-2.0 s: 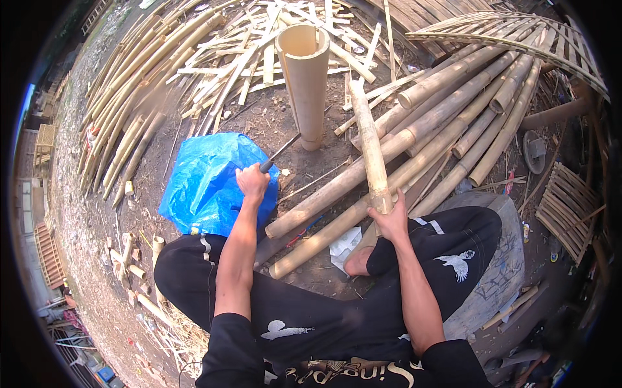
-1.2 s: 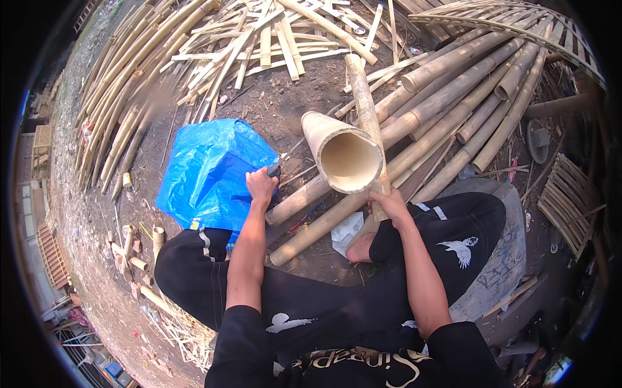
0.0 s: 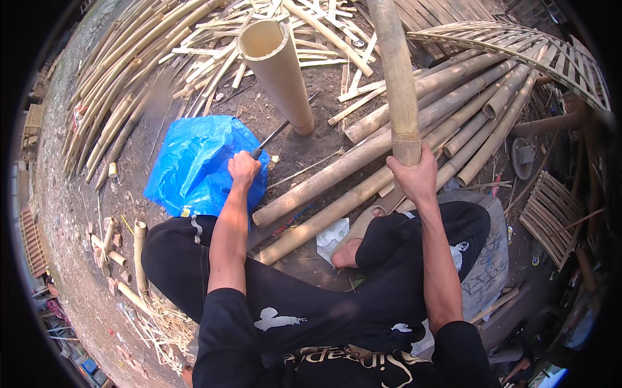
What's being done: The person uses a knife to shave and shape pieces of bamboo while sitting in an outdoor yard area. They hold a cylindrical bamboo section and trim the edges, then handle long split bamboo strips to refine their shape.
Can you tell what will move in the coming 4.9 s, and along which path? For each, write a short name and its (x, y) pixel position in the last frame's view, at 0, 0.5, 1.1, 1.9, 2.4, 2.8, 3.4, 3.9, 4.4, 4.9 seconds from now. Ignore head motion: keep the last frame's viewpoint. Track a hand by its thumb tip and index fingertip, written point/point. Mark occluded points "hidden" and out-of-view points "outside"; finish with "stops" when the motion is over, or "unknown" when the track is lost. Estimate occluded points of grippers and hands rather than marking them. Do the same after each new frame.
long knife with dark handle: (278, 131) (276, 135) (280, 138) (277, 135) (280, 125) (275, 129) (275, 134) (279, 136) (288, 138) hidden
bamboo stick mallet: (398, 78) (548, 71) (362, 154) (503, 91) (360, 114) (404, 74) (452, 92) (512, 85) (340, 128) (385, 104)
wide hollow bamboo section: (279, 78) (291, 78) (317, 82) (291, 82) (305, 88) (304, 100) (274, 78) (272, 81) (305, 87) (247, 155)
left hand: (250, 159)/(248, 161) (252, 162)/(251, 164) (255, 160)/(253, 161) (255, 159)/(251, 162) (255, 149)/(250, 149) (251, 155)/(248, 155) (258, 151)/(256, 148) (261, 157)/(258, 157) (272, 162)/(270, 165) (277, 167)/(275, 166)
right hand: (393, 157)/(408, 146) (458, 59)/(500, 55) (365, 191)/(370, 186) (455, 122)/(469, 112) (367, 153)/(370, 158) (380, 92)/(406, 73) (439, 173)/(446, 170) (470, 167)/(525, 135) (356, 171)/(364, 132) (385, 166)/(405, 122)

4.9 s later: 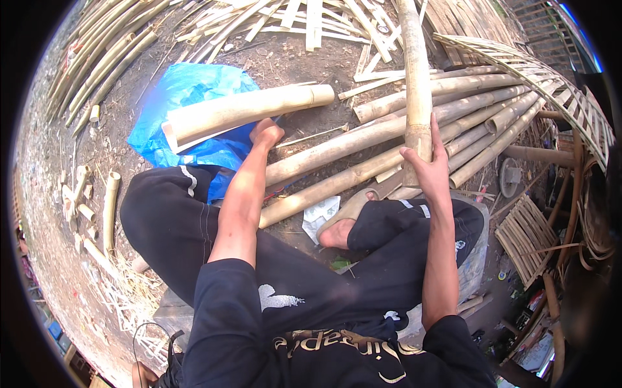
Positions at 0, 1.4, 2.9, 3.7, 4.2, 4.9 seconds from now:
long knife with dark handle: hidden (238, 137) (238, 88) (226, 115) (239, 121) (240, 132)
bamboo stick mallet: (418, 92) (365, 120) (425, 143) (474, 231) (479, 230) (479, 230)
wide hollow bamboo section: (248, 112) (276, 72) (252, 134) stops
split bamboo half: hidden (244, 54) (286, 55) stops
left hand: (277, 130)/(274, 129) (259, 127)/(248, 122) (206, 122)/(199, 117) (200, 139)/(182, 143) (204, 146)/(185, 146) (205, 157)/(198, 152)
right hand: (406, 151)/(431, 115) (356, 159)/(363, 156) (417, 210)/(435, 192) (421, 288)/(448, 284) (467, 279)/(483, 273) unknown

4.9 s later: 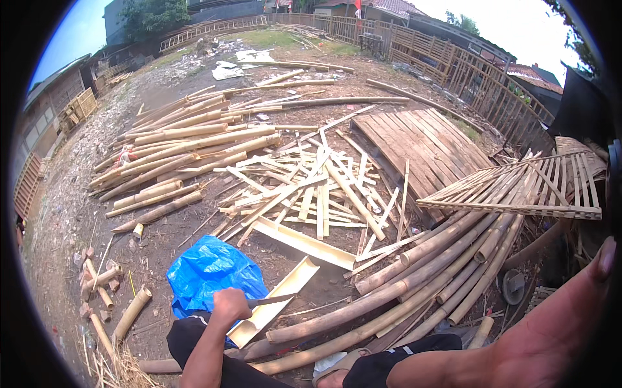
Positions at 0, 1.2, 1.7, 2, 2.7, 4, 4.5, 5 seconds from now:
long knife with dark handle: (269, 301) (272, 298) (282, 294) (276, 296) (246, 270) (316, 256) (319, 256) (315, 247)
wide hollow bamboo section: (276, 301) (276, 301) (276, 301) (276, 301) (276, 301) (328, 249) (319, 245) (320, 242)
left hand: (243, 311)/(237, 307) (246, 310)/(240, 306) (261, 309)/(247, 304) (254, 314)/(240, 306) (233, 293)/(216, 291) (293, 305)/(278, 314) (299, 301)/(283, 310) (302, 296)/(287, 304)
right hand: (509, 303)/(523, 251) (530, 353)/(566, 295) unknown

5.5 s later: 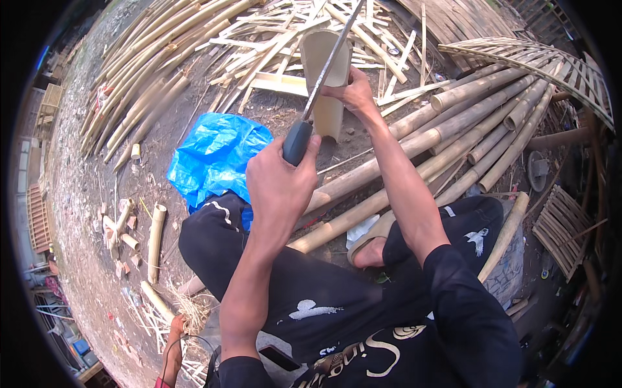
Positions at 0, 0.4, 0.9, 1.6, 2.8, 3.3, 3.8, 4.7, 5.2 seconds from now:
long knife with dark handle: (326, 70) (327, 66) (305, 88) (325, 68) (311, 82) (299, 75) (287, 73) (297, 107) (300, 107)
bamboo stick mallet: (504, 238) (504, 238) (500, 248) (599, 179) (417, 99) (579, 106) (491, 119) (542, 115) (403, 120)
wide hollow bamboo section: (327, 80) (328, 82) (328, 93) (328, 96) (325, 95) (313, 95) (300, 92) (309, 105) (315, 103)
left hand: (315, 140)/(297, 159) (312, 137)/(298, 153) (291, 140)/(274, 147) (286, 149)/(273, 148) (263, 148)/(248, 143) (238, 136)/(228, 134) (232, 137)/(224, 139) (239, 157)/(234, 157) (241, 153)/(241, 148)
right hand: (314, 91)/(325, 69) (351, 105)/(372, 75) (461, 284)/(484, 280) (569, 222)/(609, 201) (414, 133)/(421, 81) unknown

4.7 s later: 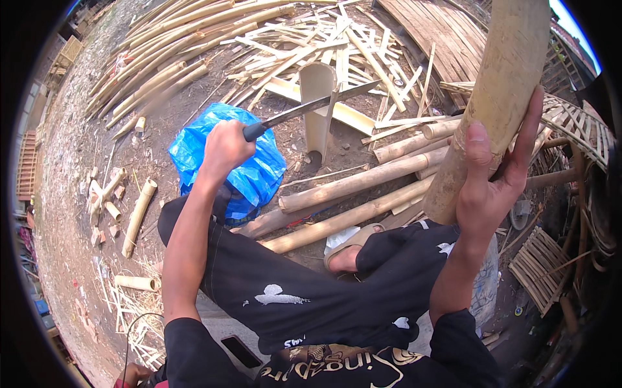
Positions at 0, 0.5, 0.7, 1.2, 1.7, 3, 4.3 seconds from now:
long knife with dark handle: (308, 107) (310, 108) (314, 109) (306, 111) (310, 111) (337, 99) (299, 118)
bamboo stick mallet: (496, 107) (396, 117) (519, 123) (375, 115) (380, 112) (494, 95) (384, 135)
wide hollow bamboo section: (318, 109) (321, 109) (323, 109) (322, 108) (328, 106) (344, 98) (305, 112)
left hand: (248, 138)/(243, 138) (250, 136)/(250, 133) (251, 136)/(251, 132) (251, 137)/(250, 134) (254, 133)/(251, 133) (276, 119)/(275, 118) (240, 154)/(236, 150)
right hand: (473, 126)/(521, 87) (398, 171)/(419, 125) (492, 144)/(546, 111) (382, 169)/(397, 124) (376, 168)/(392, 125) (466, 123)/(529, 89) (377, 159)/(400, 112)

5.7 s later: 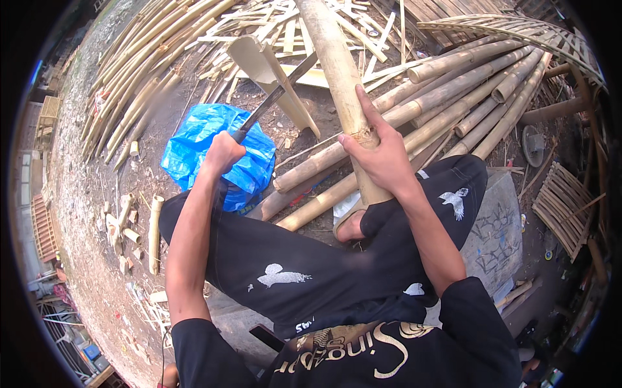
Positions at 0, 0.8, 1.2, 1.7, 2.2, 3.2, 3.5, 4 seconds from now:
long knife with dark handle: (275, 96) (274, 87) (300, 73) (308, 80) (294, 96) (289, 100) (310, 85) (299, 93)
bamboo stick mallet: (345, 97) (337, 102) (372, 99) (393, 102) (363, 107) (343, 111) (420, 95) (352, 107)
wide hollow bamboo section: (274, 83) (279, 76) (305, 58) (311, 68) (306, 73) (296, 71) (315, 68) (307, 68)
left hand: (237, 145)/(231, 148) (258, 126)/(249, 129) (269, 109)/(263, 107) (270, 113)/(266, 112) (260, 121)/(257, 121) (254, 131)/(252, 129) (269, 119)/(266, 119) (267, 123)/(261, 123)
right hand: (342, 140)/(359, 87) (348, 162)/(365, 106) (364, 155)/(388, 102) (383, 163)/(418, 95) (364, 160)/(373, 114) (353, 164)/(363, 128) (400, 144)/(430, 99) (355, 147)/(365, 118)

